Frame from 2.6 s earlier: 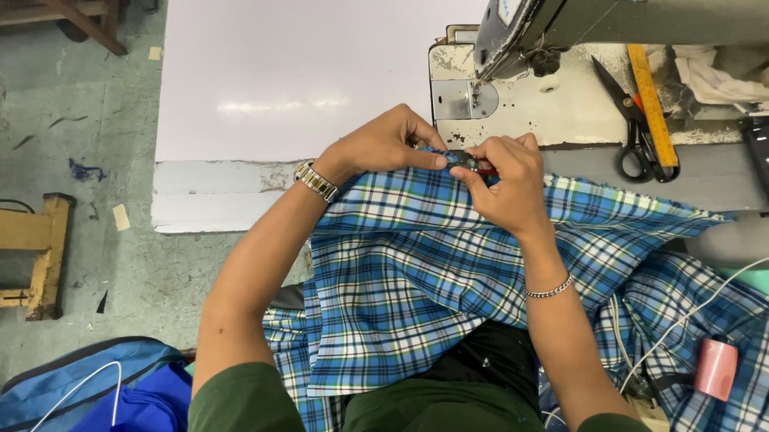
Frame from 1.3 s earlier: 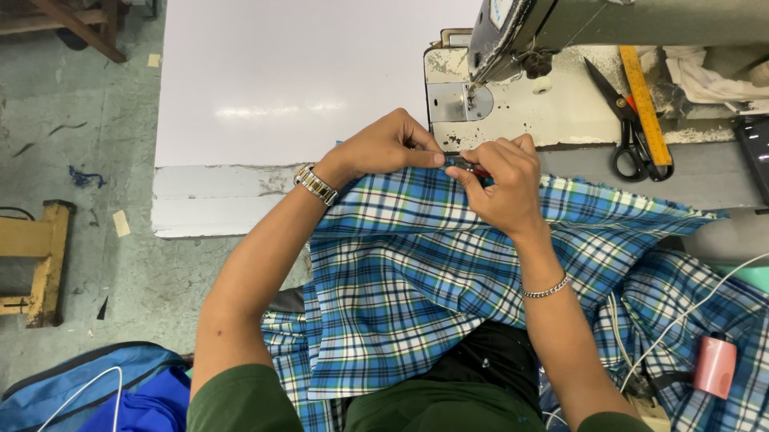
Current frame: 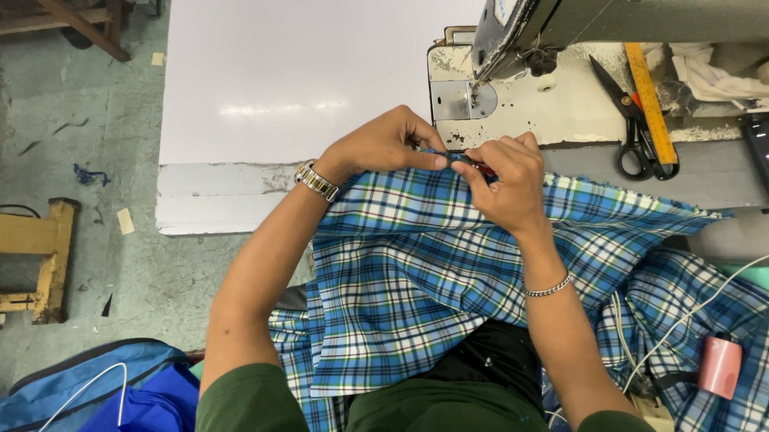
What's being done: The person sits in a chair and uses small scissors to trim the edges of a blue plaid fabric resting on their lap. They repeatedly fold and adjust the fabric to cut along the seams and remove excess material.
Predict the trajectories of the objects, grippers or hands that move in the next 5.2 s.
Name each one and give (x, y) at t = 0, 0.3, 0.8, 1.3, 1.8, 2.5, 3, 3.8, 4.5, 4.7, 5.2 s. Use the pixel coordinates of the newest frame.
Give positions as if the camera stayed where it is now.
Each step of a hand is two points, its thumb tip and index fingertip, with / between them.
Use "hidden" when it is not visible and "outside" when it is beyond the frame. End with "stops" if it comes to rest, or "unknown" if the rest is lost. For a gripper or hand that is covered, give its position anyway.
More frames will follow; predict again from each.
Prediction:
left hand: (452, 162)/(454, 161) (450, 170)/(450, 165) (448, 174)/(445, 166) (449, 173)/(441, 169) (451, 166)/(450, 164) (455, 157)/(448, 165) (444, 155)/(444, 156) (444, 169)/(458, 156) (444, 178)/(454, 163) stops

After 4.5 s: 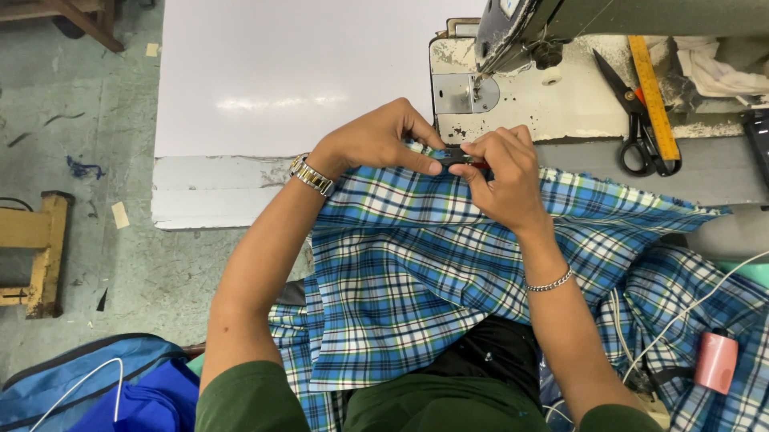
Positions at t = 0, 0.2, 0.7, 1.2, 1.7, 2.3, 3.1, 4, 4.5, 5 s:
small red-handled thread snips: (465, 157) (466, 158) (467, 156) (468, 158) (471, 156) (486, 152) (466, 157) stops
left hand: (445, 171)/(455, 156) (448, 172)/(458, 157) (447, 171)/(456, 156) (452, 171)/(459, 156) (452, 171)/(456, 160) (439, 151)/(440, 144) (453, 164)/(458, 158) (447, 174)/(449, 164) (448, 164)/(452, 156) (445, 164)/(443, 162)
right hand: (446, 164)/(467, 156) (449, 162)/(470, 157) (449, 161)/(471, 158) (451, 161)/(476, 158) (451, 163)/(470, 146) (465, 149)/(479, 153) (448, 162)/(468, 155) (443, 167)/(463, 154) (451, 160)/(466, 155) (450, 161)/(466, 157)

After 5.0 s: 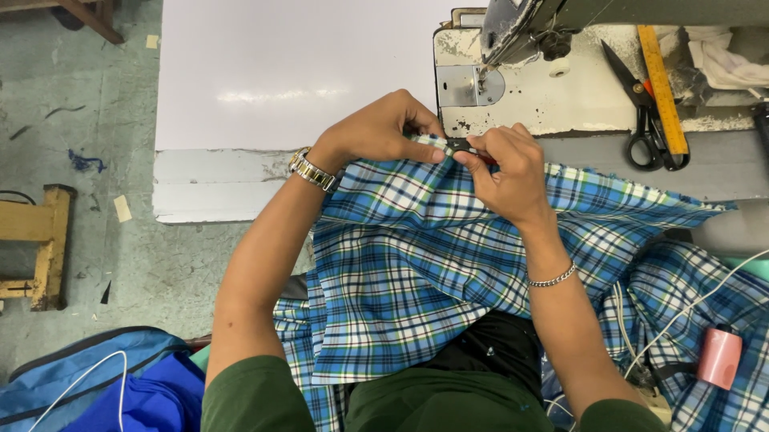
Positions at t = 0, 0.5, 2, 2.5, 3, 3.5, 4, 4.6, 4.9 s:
left hand: (450, 157)/(448, 155) (456, 164)/(453, 159) (454, 164)/(450, 157) (455, 163)/(447, 158) (456, 163)/(446, 160) (454, 159)/(447, 156) (453, 158)/(453, 152) (458, 166)/(463, 152) (454, 154)/(457, 144)

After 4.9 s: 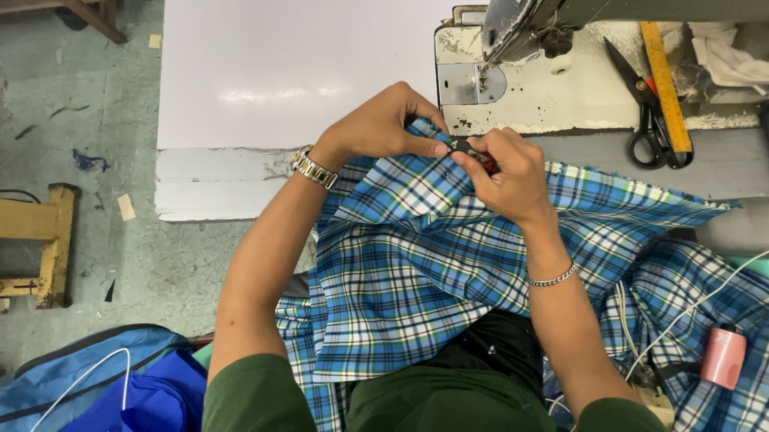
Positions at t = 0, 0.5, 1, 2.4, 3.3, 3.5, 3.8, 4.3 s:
blue plaid fabric: (451, 256) (451, 256) (452, 256) (453, 256) (453, 257) (451, 256) (453, 264) (437, 281)
small red-handled thread snips: (473, 151) (475, 153) (477, 156) (479, 154) (482, 155) (475, 153) (468, 156) (465, 236)
left hand: (457, 152)/(460, 141) (459, 158)/(465, 145) (457, 157)/(464, 144) (455, 157)/(462, 144) (455, 154)/(458, 148) (455, 154)/(456, 149) (443, 173)/(451, 163) (414, 217)/(412, 228)
right hand: (455, 154)/(473, 150) (455, 154)/(474, 149) (457, 153)/(477, 149) (460, 153)/(478, 151) (467, 154)/(481, 155) (457, 156)/(472, 142) (435, 182)/(448, 147) (453, 241)/(457, 242)

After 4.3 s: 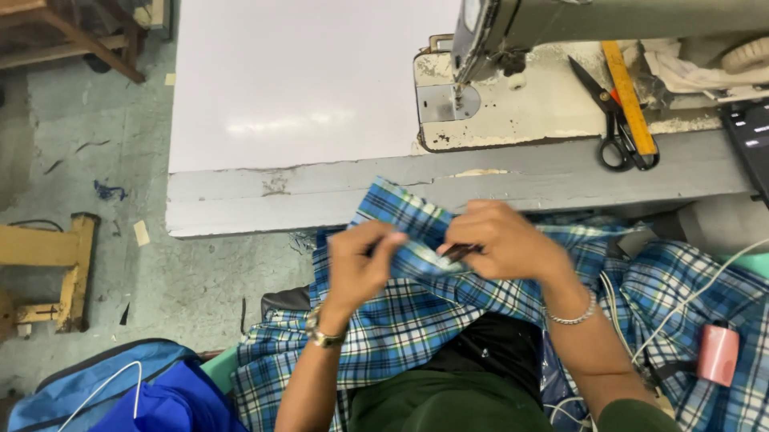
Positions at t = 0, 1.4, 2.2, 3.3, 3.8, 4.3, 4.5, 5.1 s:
blue plaid fabric: (435, 294) (422, 282) (411, 266) (414, 267) (414, 267) (416, 271) (417, 273) (446, 239)
small red-handled thread snips: (461, 250) (404, 177) (384, 152) (392, 155) (395, 154) (423, 217) (455, 270) (426, 209)
left hand: (409, 233)/(408, 244) (391, 164)/(382, 179) (347, 138)/(362, 159) (376, 149)/(381, 156) (380, 150)/(383, 163) (341, 139)/(354, 149) (313, 138)/(332, 144) (314, 142)/(330, 141)
right hand: (449, 255)/(453, 255) (383, 191)/(392, 179) (368, 157)/(380, 150) (377, 160)/(388, 158) (380, 156)/(388, 159) (405, 221)/(411, 217) (446, 279)/(446, 271) (647, 131)/(643, 135)

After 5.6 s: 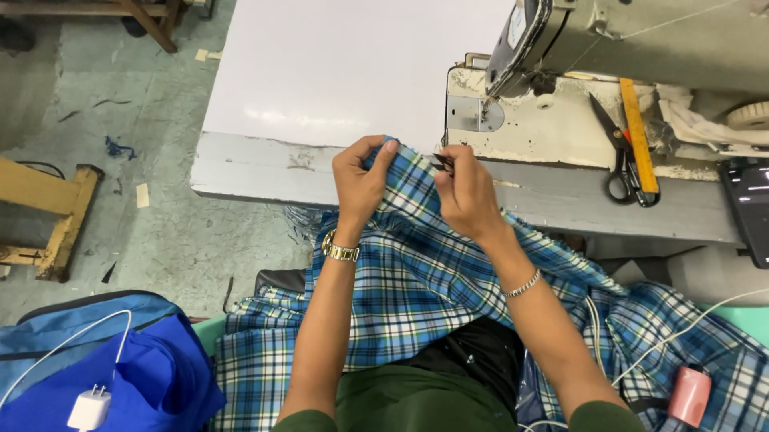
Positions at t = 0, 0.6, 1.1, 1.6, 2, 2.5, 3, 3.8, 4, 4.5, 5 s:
left hand: (393, 141)/(396, 142) (398, 150)/(409, 155) (391, 148)/(407, 157) (408, 159)/(417, 161) (405, 161)/(417, 164) (408, 161)/(418, 165) (410, 163)/(418, 165) (408, 161)/(412, 160) (409, 162)/(416, 161) (411, 165)/(418, 164) (412, 166)/(416, 167)
right hand: (438, 174)/(441, 160) (436, 173)/(450, 164) (412, 162)/(430, 155) (415, 165)/(429, 162) (415, 163)/(430, 163) (414, 164)/(430, 163) (430, 155)/(440, 156) (413, 165)/(426, 154) (414, 166)/(426, 160) stops

